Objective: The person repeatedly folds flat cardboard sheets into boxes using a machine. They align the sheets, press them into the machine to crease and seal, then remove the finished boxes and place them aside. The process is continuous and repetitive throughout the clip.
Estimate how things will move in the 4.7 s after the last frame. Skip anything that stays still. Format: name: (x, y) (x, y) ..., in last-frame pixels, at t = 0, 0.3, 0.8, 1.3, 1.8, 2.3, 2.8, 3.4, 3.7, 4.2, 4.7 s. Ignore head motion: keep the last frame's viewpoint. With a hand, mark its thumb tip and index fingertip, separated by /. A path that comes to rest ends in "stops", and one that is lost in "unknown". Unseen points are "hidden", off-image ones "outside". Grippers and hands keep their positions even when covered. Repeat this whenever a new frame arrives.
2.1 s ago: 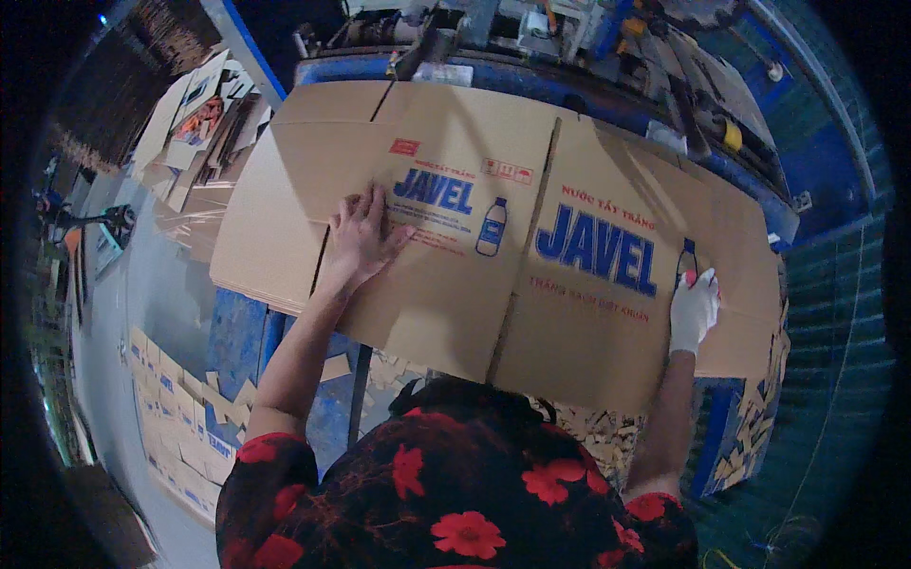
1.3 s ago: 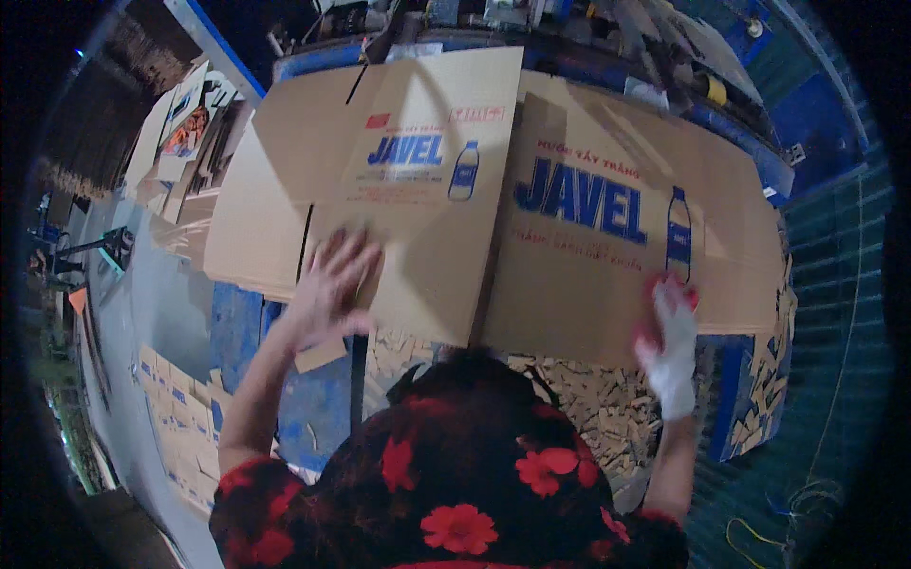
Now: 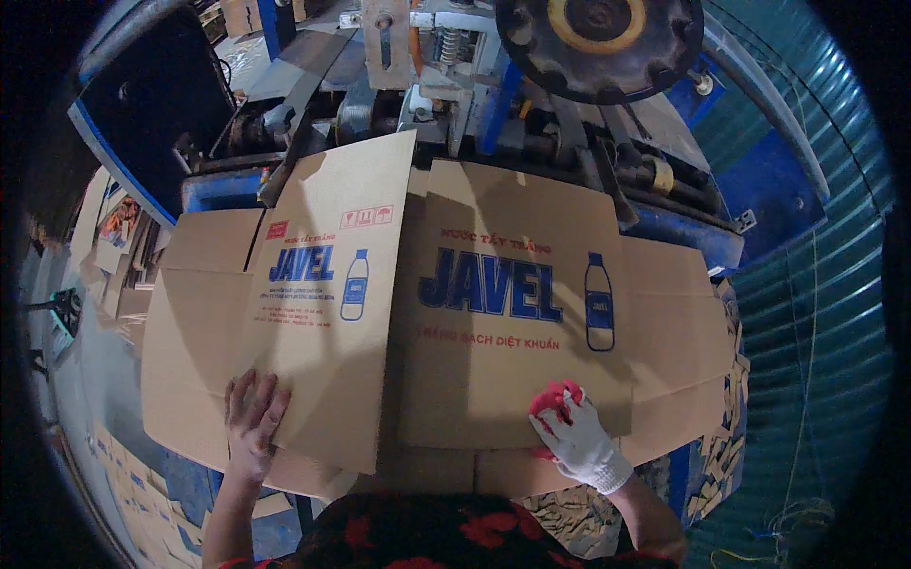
JAVEL cardboard sheet: (434, 306) (419, 250) (345, 99) hidden hidden hidden hidden hidden hidden hidden hidden
JAVEL cardboard sheet: (196, 334) (196, 334) (196, 334) (361, 368) (427, 393) (411, 377) (417, 350) (442, 204) (385, 121) hidden hidden
JAVEL cardboard sheet: hidden hidden hidden hidden hidden (187, 348) (187, 348) (187, 348) (187, 348) (331, 374) (383, 411)
left hand: (283, 420)/(287, 385) (305, 349)/(315, 305) (238, 300)/(224, 271) (180, 412)/(146, 395) (124, 435)/(112, 408) (284, 467)/(297, 443) (289, 436)/(295, 407) (314, 291)/(327, 254) (306, 235)/(304, 202) (185, 393)/(165, 393) (155, 407)/(143, 398)
right hand: (546, 454)/(532, 415) (568, 362)/(555, 328) (619, 268)/(628, 239) (663, 433)/(687, 418) (669, 473)/(682, 457) (578, 466)/(573, 462) (579, 443)/(570, 432) (590, 297)/(577, 273) (591, 213)/(583, 184) (614, 277)/(620, 246) (682, 463)/(696, 448)

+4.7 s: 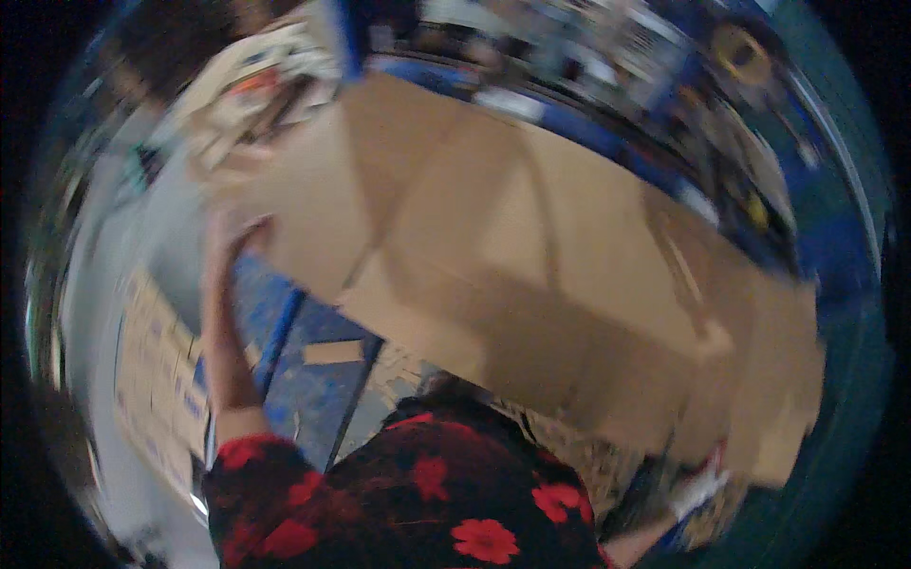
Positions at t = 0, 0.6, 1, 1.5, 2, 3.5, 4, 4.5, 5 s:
JAVEL cardboard sheet: (534, 263) (552, 267) (559, 264) (597, 200) (608, 134) hidden hidden hidden hidden
JAVEL cardboard sheet: hidden (341, 177) (341, 177) (341, 177) (341, 177) (606, 303) (564, 270) (584, 228) (615, 147)
left hand: (263, 219)/(250, 211) (406, 322)/(443, 295) (411, 326)/(450, 301) (446, 228)/(482, 201) (514, 154)/(535, 132) (224, 226)/(231, 197) (419, 334)/(466, 309) (442, 289)/(480, 257) (511, 177)/(536, 155)
right hand: (715, 449)/(727, 443) (637, 398)/(638, 390) (638, 395)/(637, 388) (656, 327)/(654, 303) (685, 238)/(674, 213) (693, 447)/(712, 440) (650, 412)/(650, 410) (661, 377)/(662, 358) (694, 274)/(686, 246)

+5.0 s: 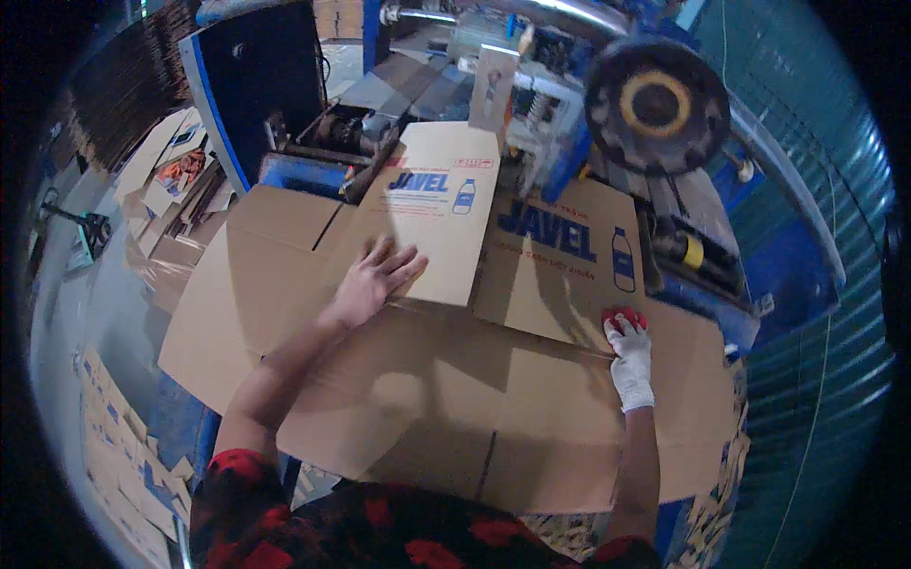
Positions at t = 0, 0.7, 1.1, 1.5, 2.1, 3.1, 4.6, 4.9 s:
JAVEL cardboard sheet: (448, 391) (447, 369) (492, 405) (484, 419) (445, 380) (507, 194) hidden hidden
JAVEL cardboard sheet: hidden hidden hidden hidden (223, 324) (223, 324) (479, 418) (475, 421)
left hand: (396, 289)/(421, 260) (181, 335)/(169, 333) (164, 330)/(151, 329) (166, 372)/(161, 342) (326, 468)/(358, 451) (422, 234)/(443, 200) (141, 328)/(142, 313) (196, 364)/(209, 351)
right hand: (620, 350)/(608, 323) (653, 442)/(673, 424) (653, 519)/(670, 525) (634, 532)/(651, 520) (568, 509)/(566, 504) (617, 288)/(605, 258) (645, 508)/(664, 507) (650, 497)/(663, 494)

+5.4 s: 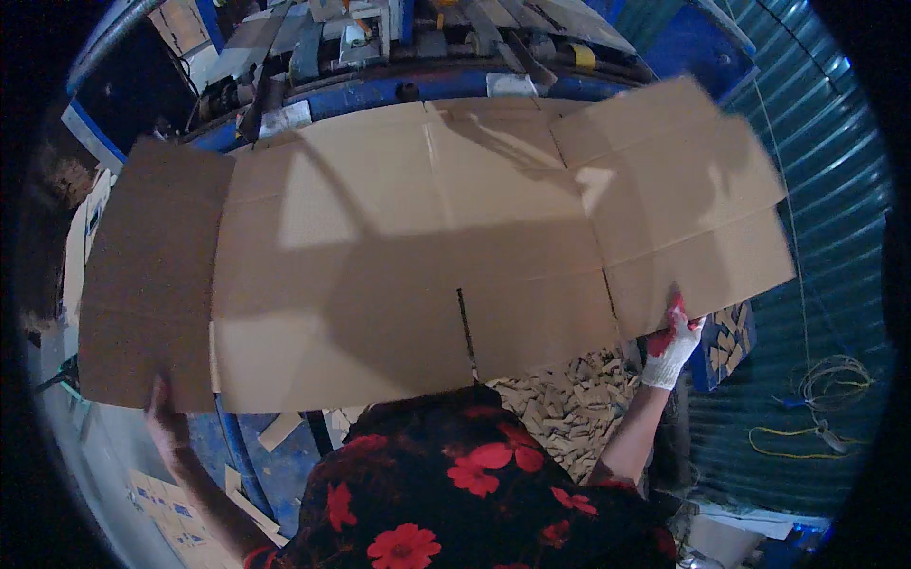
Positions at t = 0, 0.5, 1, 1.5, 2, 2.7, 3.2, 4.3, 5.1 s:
JAVEL cardboard sheet: (420, 256) (374, 241) (347, 245) (411, 242) (391, 231) (386, 241) (402, 211) (314, 36) hidden
JAVEL cardboard sheet: hidden (193, 289) (193, 289) (193, 289) (193, 289) (193, 289) (193, 289) (193, 289) (448, 246)
left hand: (158, 383)/(157, 366) (308, 371)/(317, 331) (305, 340)/(294, 293) (267, 252)/(240, 235) (275, 249)/(247, 235) (288, 256)/(255, 230) (286, 339)/(286, 298) (242, 228)/(229, 204) (163, 350)/(153, 349)
right hand: (672, 305)/(689, 289) (567, 297)/(569, 286) (598, 316)/(581, 276) (567, 200)/(591, 190) (564, 202)/(579, 188) (556, 222)/(567, 187) (554, 313)/(529, 277) (544, 125)/(546, 94) (662, 327)/(674, 314)

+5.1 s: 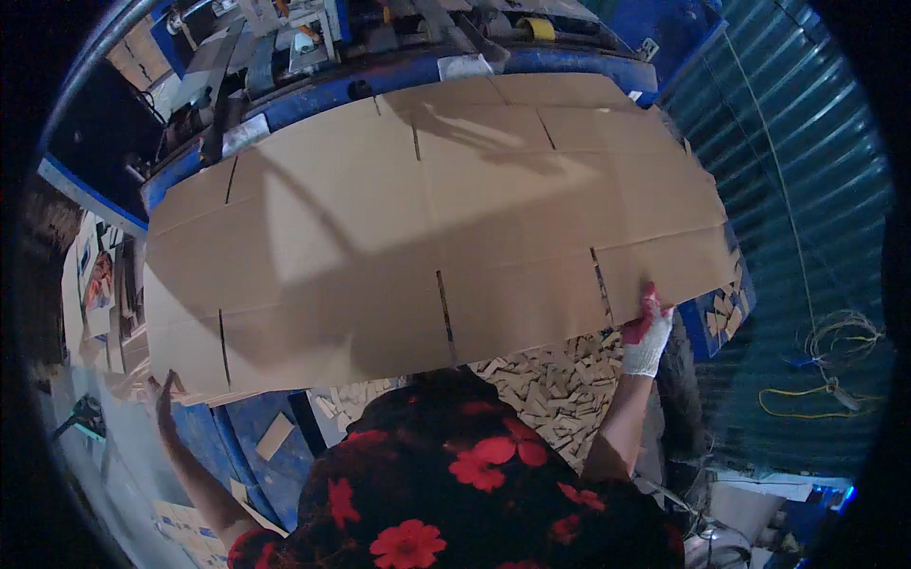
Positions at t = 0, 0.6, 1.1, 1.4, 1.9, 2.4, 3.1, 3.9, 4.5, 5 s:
JAVEL cardboard sheet: (420, 235) (355, 239) (358, 237) (358, 216) (342, 102) (261, 51) hidden hidden hidden hidden
JAVEL cardboard sheet: hidden (166, 318) (166, 318) (166, 318) (166, 318) (166, 318) (409, 231) (324, 239) (329, 184) (322, 76)
left hand: (163, 373)/(154, 373) (276, 367)/(264, 330) (315, 364)/(325, 324) (305, 342)/(308, 305) (287, 209)/(290, 172) (206, 249)/(194, 235) (147, 381)/(140, 384) (306, 362)/(317, 323) (280, 317)/(277, 269) (287, 162)/(285, 129)
right hand: (650, 297)/(662, 282) (561, 275)/(557, 270) (556, 273)/(557, 271) (543, 252)/(540, 249) (495, 129)/(483, 119) (539, 114)/(539, 87) (649, 272)/(661, 269) (555, 270)/(555, 264) (524, 221)/(525, 214) (487, 106)/(468, 91)

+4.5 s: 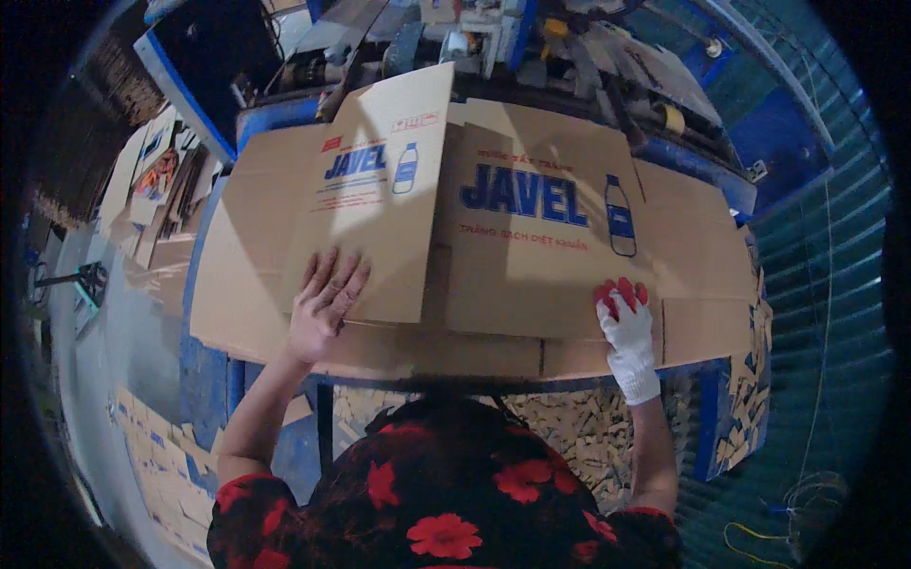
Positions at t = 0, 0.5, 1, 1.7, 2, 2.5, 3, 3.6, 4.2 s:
JAVEL cardboard sheet: (463, 213) (470, 92) (403, 15) hidden hidden hidden hidden hidden hidden
JAVEL cardboard sheet: (249, 242) (249, 242) (249, 242) (500, 268) (496, 264) (480, 262) (467, 258) (476, 261) (471, 266)
left hand: (348, 310)/(366, 265) (402, 158)/(412, 125) (239, 252)/(227, 245) (196, 298)/(185, 297) (154, 294)/(153, 282) (187, 320)/(174, 300) (367, 371)/(398, 332) (336, 250)/(311, 217) (342, 260)/(319, 224)
right hand: (603, 306)/(605, 300) (604, 181)/(592, 161) (668, 247)/(681, 219) (684, 361)/(702, 357) (696, 363)/(729, 360) (691, 365)/(698, 349) (626, 360)/(625, 352) (642, 276)/(663, 259) (637, 273)/(654, 262)

